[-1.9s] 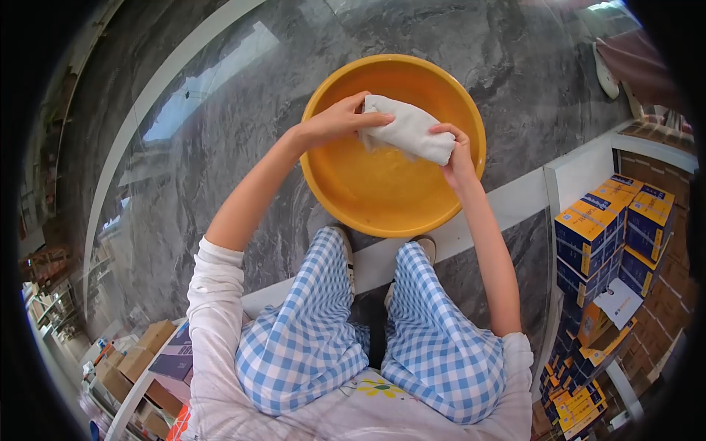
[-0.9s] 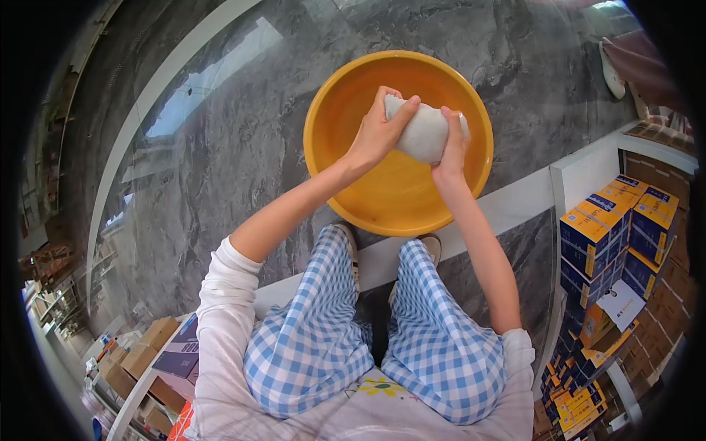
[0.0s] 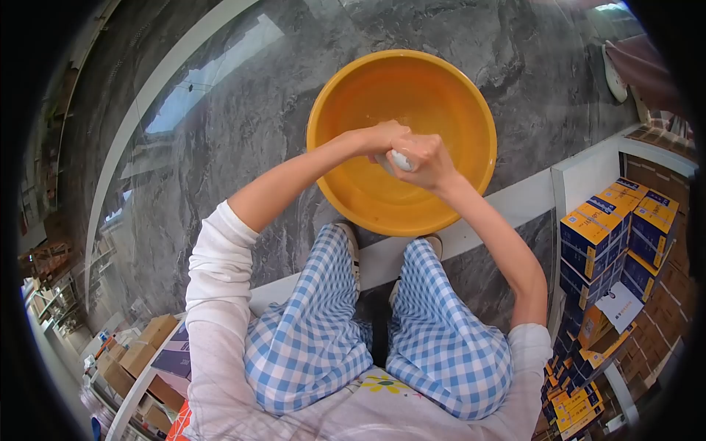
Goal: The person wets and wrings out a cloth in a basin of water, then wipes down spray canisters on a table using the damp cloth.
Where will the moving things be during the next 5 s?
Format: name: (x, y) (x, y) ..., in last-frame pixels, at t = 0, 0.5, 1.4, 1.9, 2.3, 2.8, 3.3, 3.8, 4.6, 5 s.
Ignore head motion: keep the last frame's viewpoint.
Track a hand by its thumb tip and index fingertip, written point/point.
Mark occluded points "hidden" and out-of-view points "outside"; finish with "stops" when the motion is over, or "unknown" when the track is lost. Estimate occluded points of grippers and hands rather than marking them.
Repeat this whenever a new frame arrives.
white cloth: (397, 161) (417, 106) (418, 123) (385, 159) (397, 138) (419, 136) (384, 168) (402, 139) hidden hidden
left hand: (411, 155)/(400, 158) (418, 78)/(408, 78) (414, 114)/(421, 126) (413, 155)/(398, 162) (401, 125)/(411, 133) (409, 115)/(409, 114) (405, 148)/(391, 149) (406, 134)/(398, 144) unknown
right hand: (388, 152)/(399, 155) (458, 103)/(429, 101) (408, 111)/(411, 99) (380, 161)/(382, 152) (389, 127)/(396, 123) (436, 99)/(430, 111) (368, 155)/(379, 162) (388, 128)/(396, 133) unknown

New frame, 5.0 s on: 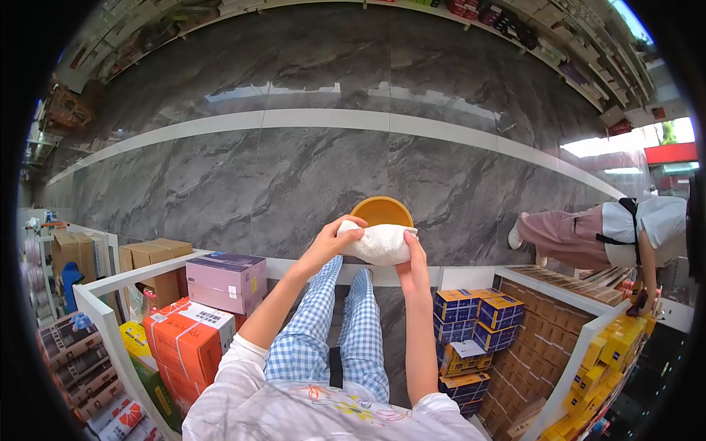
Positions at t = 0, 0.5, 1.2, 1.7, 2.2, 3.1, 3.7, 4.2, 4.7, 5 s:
white cloth: (378, 244) (297, 349) outside outside outside outside outside outside outside outside
left hand: (360, 232)/(365, 226) (263, 365)/(261, 336) outside outside outside outside outside outside outside outside
right hand: (410, 233)/(400, 228) (318, 322)/(313, 306) outside outside outside outside outside outside outside outside

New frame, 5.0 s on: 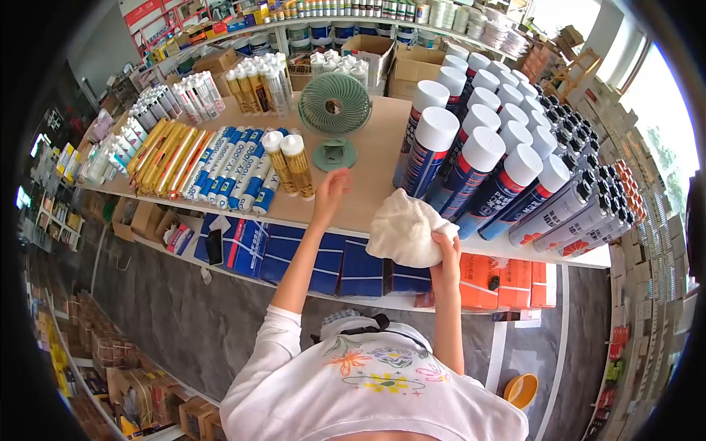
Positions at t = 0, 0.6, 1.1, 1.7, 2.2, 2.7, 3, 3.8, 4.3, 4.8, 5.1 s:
white cloth: (408, 230) (382, 223) (384, 226) (385, 227) (384, 228) (392, 232) (393, 233) (398, 234) (403, 237) stops
left hand: (345, 177)/(348, 171) (326, 138)/(333, 144) (336, 141)/(342, 145) (336, 139)/(339, 145) (341, 140)/(344, 145) (339, 141)/(342, 146) (338, 139)/(343, 145) (341, 137)/(346, 143) (342, 136)/(341, 141) (344, 138)/(332, 141) (344, 139)/(329, 140)
right hand: (436, 234)/(440, 224) (411, 223)/(414, 213) (411, 226)/(413, 217) (412, 228)/(414, 220) (409, 229)/(413, 221) (418, 233)/(419, 227) unknown

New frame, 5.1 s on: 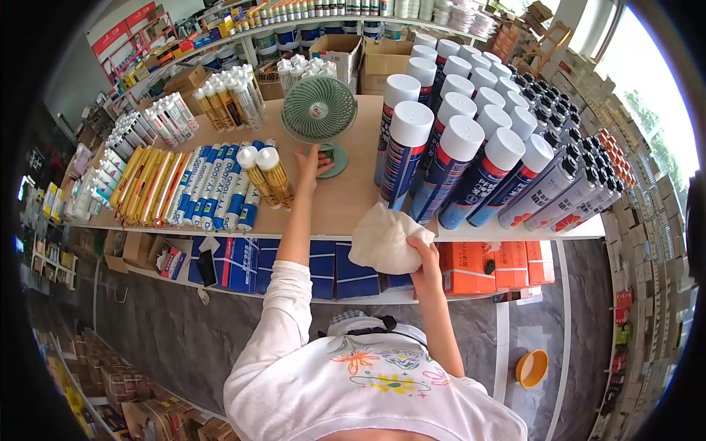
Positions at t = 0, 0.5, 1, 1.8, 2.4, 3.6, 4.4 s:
white cloth: (388, 240) (392, 243) (392, 245) (389, 241) (385, 251) (371, 253) (375, 246)
left hand: (320, 144)/(305, 147) (321, 146)/(305, 148) (320, 147)/(305, 149) (365, 250)/(361, 229) (358, 249)/(352, 239) (333, 231)/(340, 214) (356, 271)/(337, 243)
right hand: (412, 240)/(412, 232) (416, 242)/(416, 235) (415, 244)/(415, 236) (412, 243)/(413, 232) (414, 242)/(415, 236) (415, 242)/(386, 247) (400, 241)/(400, 214)

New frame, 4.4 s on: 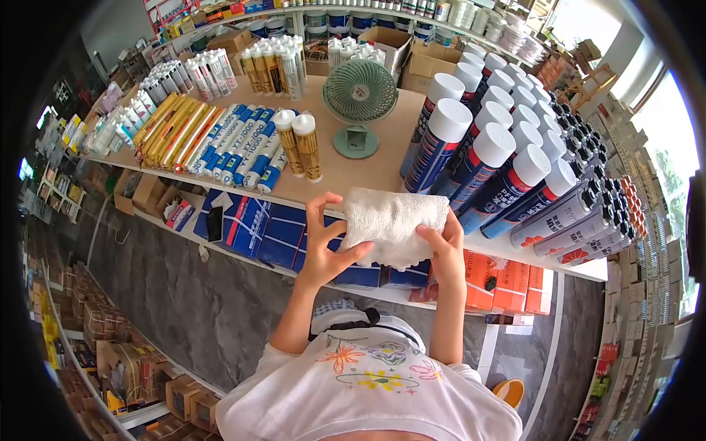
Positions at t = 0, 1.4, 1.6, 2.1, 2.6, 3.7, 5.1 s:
white cloth: (394, 226) (362, 199) (365, 199) (366, 205) (387, 216) (344, 190) (424, 144)
blue spray can with white cap: (435, 148) (435, 148) (435, 148) (435, 148) (435, 148) (435, 149) (422, 189)
left hand: (369, 247)/(357, 216) (295, 208)/(332, 189) (335, 233)/(356, 200) (344, 215)/(355, 200) (390, 226)/(373, 195) (336, 186)/(338, 174) (411, 154)/(428, 117)
right hand: (419, 227)/(424, 201) (409, 195)/(406, 184) (413, 195)/(409, 189) (407, 217)/(436, 187) (388, 235)/(402, 195) (415, 151)/(463, 146) (396, 178)/(439, 165)

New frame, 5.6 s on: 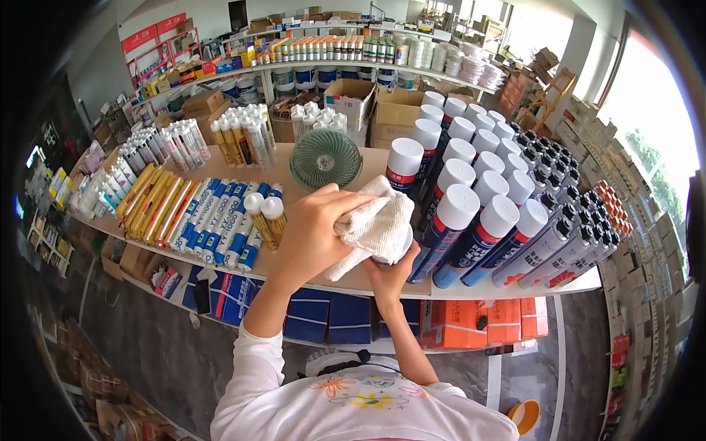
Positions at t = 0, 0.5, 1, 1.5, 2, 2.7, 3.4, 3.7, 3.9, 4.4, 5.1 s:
white cloth: (376, 225) (406, 222) (419, 253) (360, 228) (365, 248) (348, 218) (347, 230) (349, 218) (352, 223) (364, 254) (340, 244)
blue spray can with white cap: (392, 252) (402, 256) (395, 253) (388, 251) (406, 248) (384, 247) (382, 253) (381, 255) (381, 254) (384, 217) (375, 229)
left hand: (370, 236)/(374, 200) (389, 230)/(402, 190) (397, 266)/(417, 230) (358, 227)/(357, 200) (367, 239)/(363, 228) (353, 205)/(352, 195) (353, 219)/(352, 209) (354, 210)/(356, 200) (352, 217)/(355, 206) (373, 254)/(368, 233) (345, 243)/(336, 224)
right hand: (361, 252)/(402, 234) (370, 251)/(409, 235) (370, 260)/(392, 239) (358, 257)/(398, 237) (377, 256)/(414, 238) (368, 266)/(392, 228) (368, 274)/(388, 230) (367, 278)/(387, 233) (367, 277)/(388, 235) (354, 255)/(393, 226) (357, 260)/(393, 234)

